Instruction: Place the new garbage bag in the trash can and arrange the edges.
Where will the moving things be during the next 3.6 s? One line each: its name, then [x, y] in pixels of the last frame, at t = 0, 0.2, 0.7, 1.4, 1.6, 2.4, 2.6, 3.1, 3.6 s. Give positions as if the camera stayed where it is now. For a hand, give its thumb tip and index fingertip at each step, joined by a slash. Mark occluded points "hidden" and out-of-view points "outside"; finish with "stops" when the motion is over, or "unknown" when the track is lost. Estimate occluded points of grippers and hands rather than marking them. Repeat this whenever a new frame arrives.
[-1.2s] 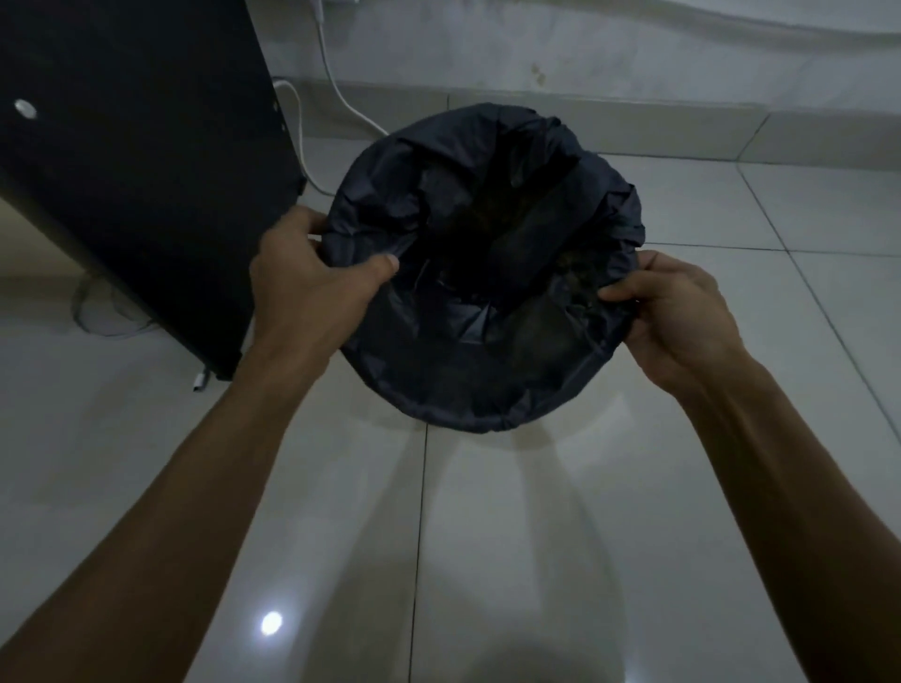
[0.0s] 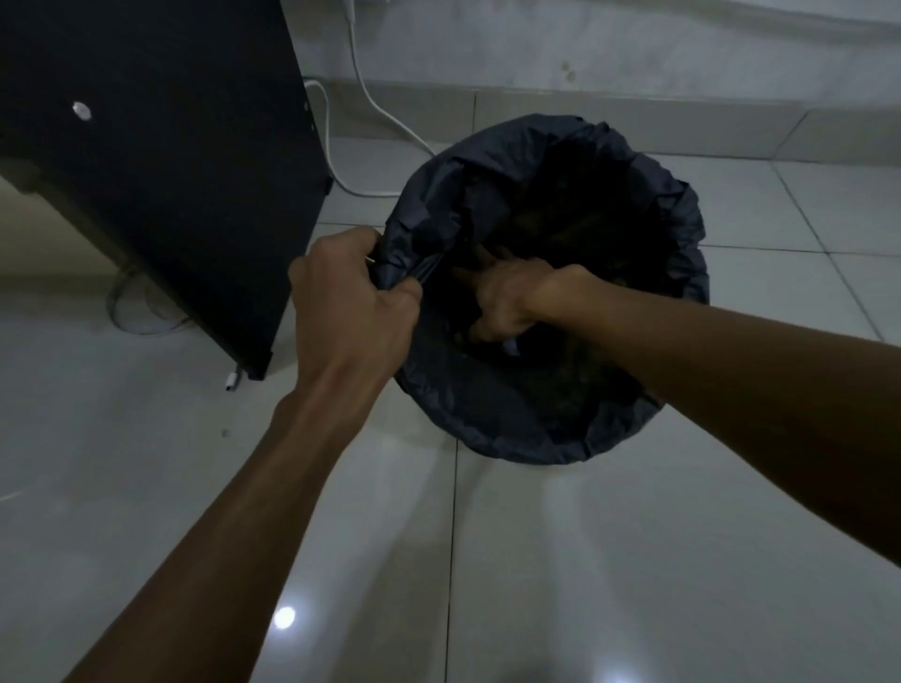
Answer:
green mesh trash can: [535, 303] [553, 308] [549, 296] [550, 296] [558, 300] [475, 331] [475, 321] [493, 272] [500, 260]
black garbage bag: [549, 246] [563, 268] [563, 250] [554, 256] [567, 253] [471, 209] [479, 197] [506, 152] [514, 140]
left hand: [396, 274]/[380, 298] [399, 286]/[390, 307] [398, 285]/[384, 307] [404, 283]/[391, 303] [412, 280]/[398, 303] [390, 237]/[378, 253] [405, 224]/[394, 242] [441, 185]/[434, 194] [442, 161]/[435, 184]
right hand: [461, 337]/[457, 270] [446, 314]/[451, 280] [453, 238]/[412, 275] [545, 365]/[522, 317] [520, 352]/[473, 313] [541, 206]/[559, 151] [583, 224]/[605, 192] [591, 179]/[599, 175] [598, 172]/[612, 161]

